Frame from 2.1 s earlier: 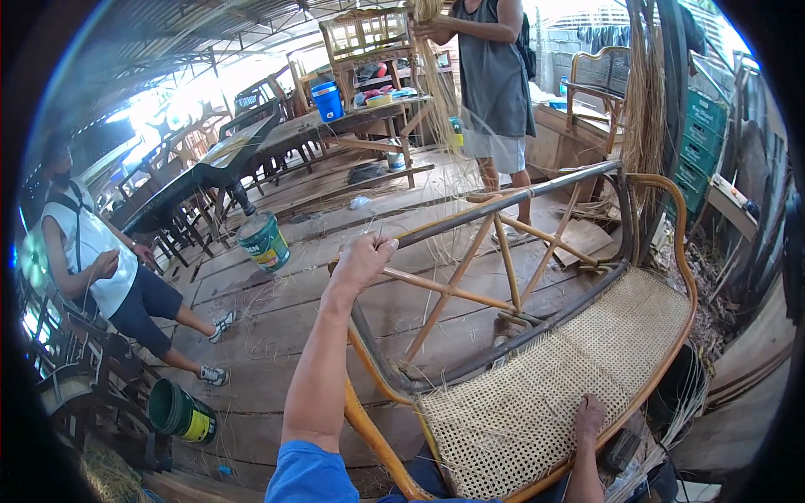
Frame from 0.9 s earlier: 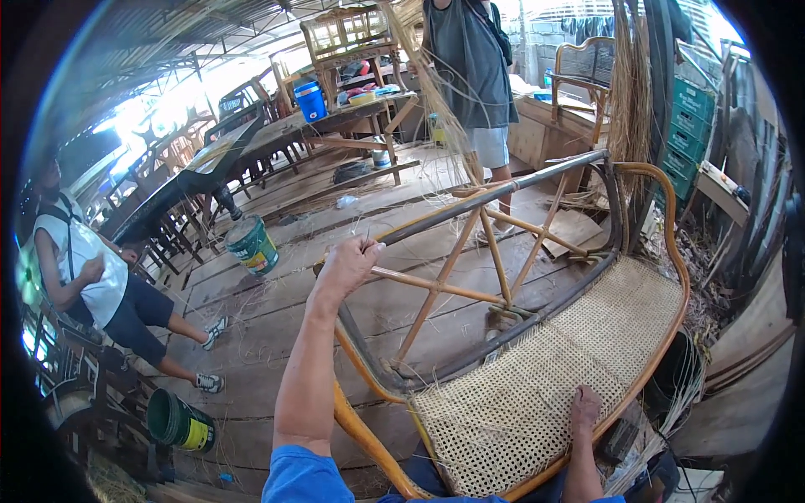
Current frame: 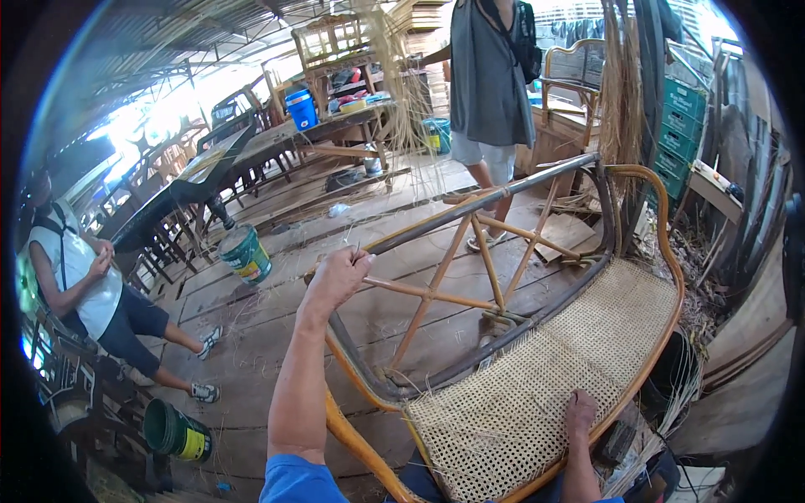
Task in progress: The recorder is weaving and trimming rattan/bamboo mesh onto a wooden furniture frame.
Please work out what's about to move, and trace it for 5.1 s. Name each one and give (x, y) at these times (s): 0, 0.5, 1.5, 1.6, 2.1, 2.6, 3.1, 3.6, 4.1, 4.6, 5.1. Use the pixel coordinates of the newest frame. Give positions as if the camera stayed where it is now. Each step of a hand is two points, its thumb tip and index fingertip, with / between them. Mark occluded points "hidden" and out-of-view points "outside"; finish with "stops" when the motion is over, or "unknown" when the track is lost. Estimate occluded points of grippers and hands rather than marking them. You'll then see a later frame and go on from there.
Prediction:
left hand: (369, 259)/(363, 263) (373, 263)/(364, 274) (377, 261)/(371, 270) (369, 264)/(363, 273) (375, 264)/(369, 269) (375, 269)/(369, 273) (380, 269)/(370, 274) (383, 271)/(375, 275) (382, 271)/(371, 279) (393, 261)/(385, 270) (436, 132)/(448, 144)
right hand: (574, 395)/(575, 394) (573, 395)/(574, 394) (687, 231)/(686, 227) (710, 200)/(708, 196) (609, 347)/(615, 339) (584, 393)/(590, 384) (586, 392)/(590, 386) stops

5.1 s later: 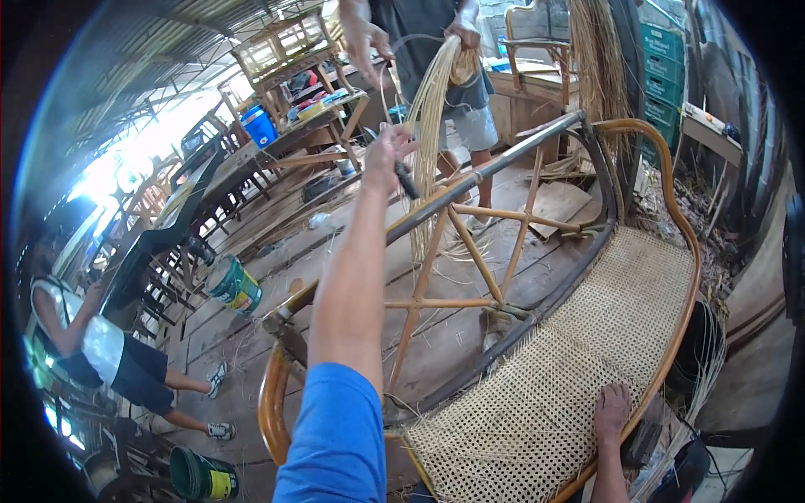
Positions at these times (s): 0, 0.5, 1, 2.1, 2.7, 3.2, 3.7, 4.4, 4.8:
black-handled knife: (404, 179) (357, 170) (302, 266) (314, 303) (317, 314) (321, 311) (326, 312) (320, 318) (322, 320)
single rattan strand: (384, 101) (397, 140) hidden hidden hidden hidden hidden (220, 434) (234, 430)
left hand: (377, 123)/(398, 133) (384, 182)/(386, 182) (312, 268)/(305, 273) (321, 310)/(315, 314) (320, 323)/(317, 322) (324, 322)/(318, 325) (326, 324)/(320, 326) (319, 329)/(316, 327) (322, 330)/(313, 331)
right hand: (604, 394)/(608, 390) (602, 394)/(605, 388) (602, 388)/(606, 383) (606, 387)/(608, 385) (607, 388)/(609, 386) (609, 385)/(611, 380) stops

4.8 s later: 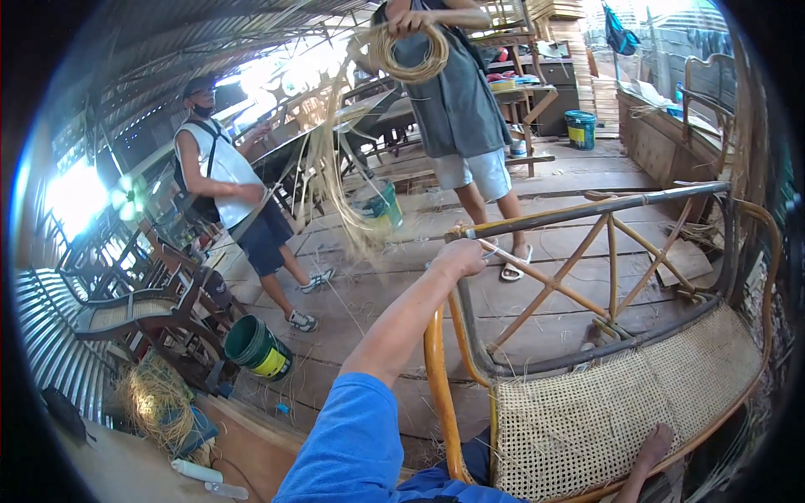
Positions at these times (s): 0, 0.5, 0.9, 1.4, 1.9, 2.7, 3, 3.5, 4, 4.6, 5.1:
black-handled knife: (487, 255) (484, 255) (519, 311) (573, 410) (643, 428) (648, 429) (645, 427) stops
coiled bundle of rattan strips: (409, 50) (409, 50) (409, 50) (409, 50) (409, 50) (249, 165) (230, 185) (225, 229) (218, 241) (152, 222) (99, 256)
left hand: (484, 263)/(474, 262) (481, 261)/(473, 260) (550, 287)/(551, 288) (592, 391)/(588, 383) (461, 265)/(461, 263) (283, 165)/(238, 164) (256, 173)/(238, 172) (224, 218)/(229, 210) (257, 243)/(243, 231) (161, 175)/(127, 173) (171, 211)/(145, 222)
right hand: (655, 431)/(659, 429) (656, 429)/(659, 427) (649, 409)/(656, 398) (557, 414)/(559, 415) (638, 431)/(642, 428) (643, 428)/(651, 427) (642, 428)/(650, 426) (640, 428)/(653, 423) (638, 424)/(650, 418) (630, 428)/(638, 424) (632, 428)/(641, 425)

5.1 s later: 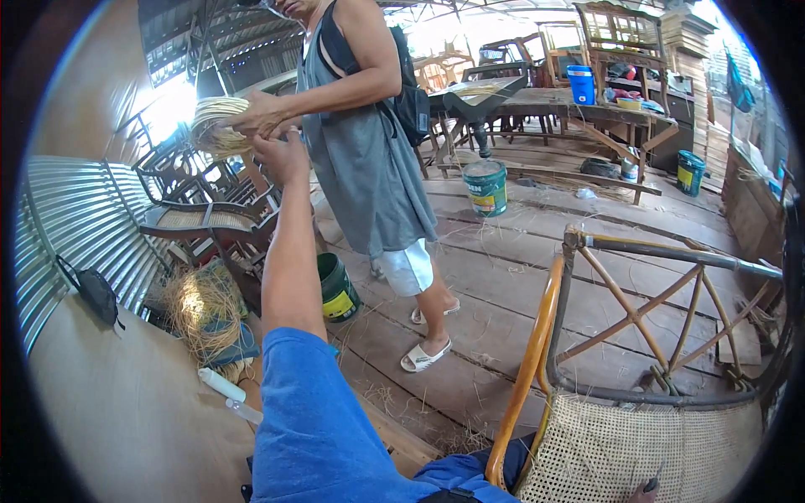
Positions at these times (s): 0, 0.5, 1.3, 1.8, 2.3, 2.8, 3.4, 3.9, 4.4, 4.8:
single rattan strand: hidden hidden (250, 148) (294, 166) hidden hidden hidden hidden hidden hidden
left hand: (290, 129)/(257, 133) (267, 139)/(264, 134) (242, 141)/(238, 138) (349, 156)/(344, 143) (600, 339)/(601, 308) (573, 314)/(566, 301) (569, 313)/(564, 307) (550, 304)/(530, 272) (548, 326)/(542, 326) (546, 324)/(541, 326)
right hand: (643, 482)/(651, 483) (644, 482)/(653, 481) (641, 479)/(649, 478) (632, 483)/(646, 478) (655, 479)/(667, 481) (650, 480)/(660, 480) stops

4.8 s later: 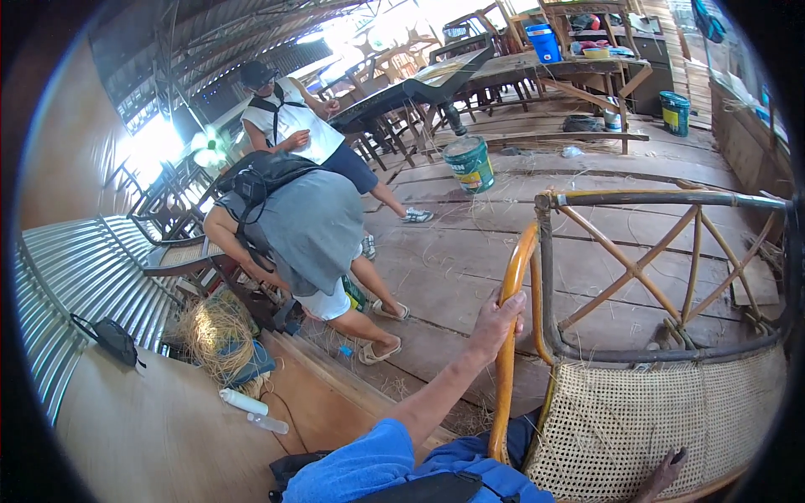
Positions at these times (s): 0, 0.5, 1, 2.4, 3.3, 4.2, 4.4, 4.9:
black-handled knife: (678, 456) (679, 454) (680, 455) (531, 434) (554, 415) (556, 413) stops
left hand: (523, 296)/(521, 298) (520, 294)/(522, 296) (527, 303)/(525, 303) (545, 408)/(554, 424) (555, 422)/(549, 421) (557, 422)/(551, 421) (558, 421)/(551, 420) (562, 414)/(548, 420)
right hand: (673, 449)/(684, 451) (675, 447)/(684, 448) (677, 450)/(688, 449) (555, 481)/(570, 472) (576, 466)/(578, 467) (578, 459)/(580, 459) (577, 456)/(578, 457) (575, 436)/(579, 432)

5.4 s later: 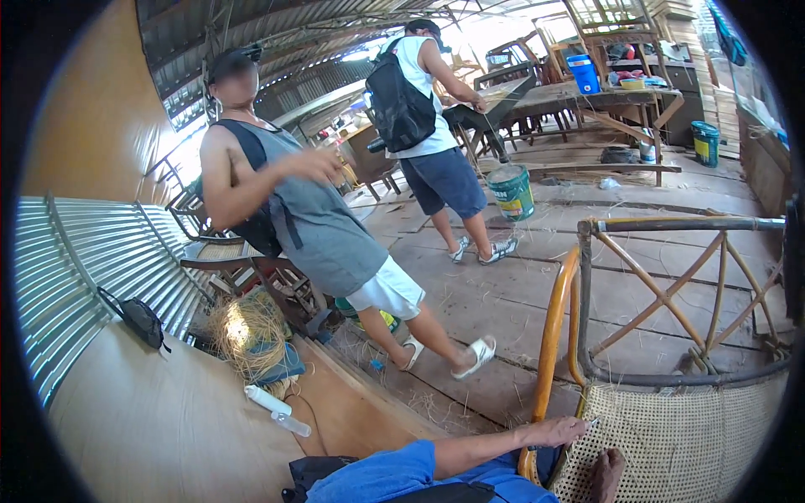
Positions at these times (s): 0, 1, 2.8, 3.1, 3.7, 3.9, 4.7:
black-handled knife: (587, 424) (581, 440) (593, 446) (601, 452) (593, 414) (592, 397) (573, 361)
left hand: (588, 424)/(575, 438) (578, 444)/(568, 451) (591, 479)/(589, 477) (593, 484)/(591, 482) (591, 460)/(593, 449) (591, 443)/(594, 431) (581, 422)/(582, 406)
right hand: (603, 454)/(602, 453) (602, 452)/(603, 460) outside outside outside outside (602, 465)/(600, 464)

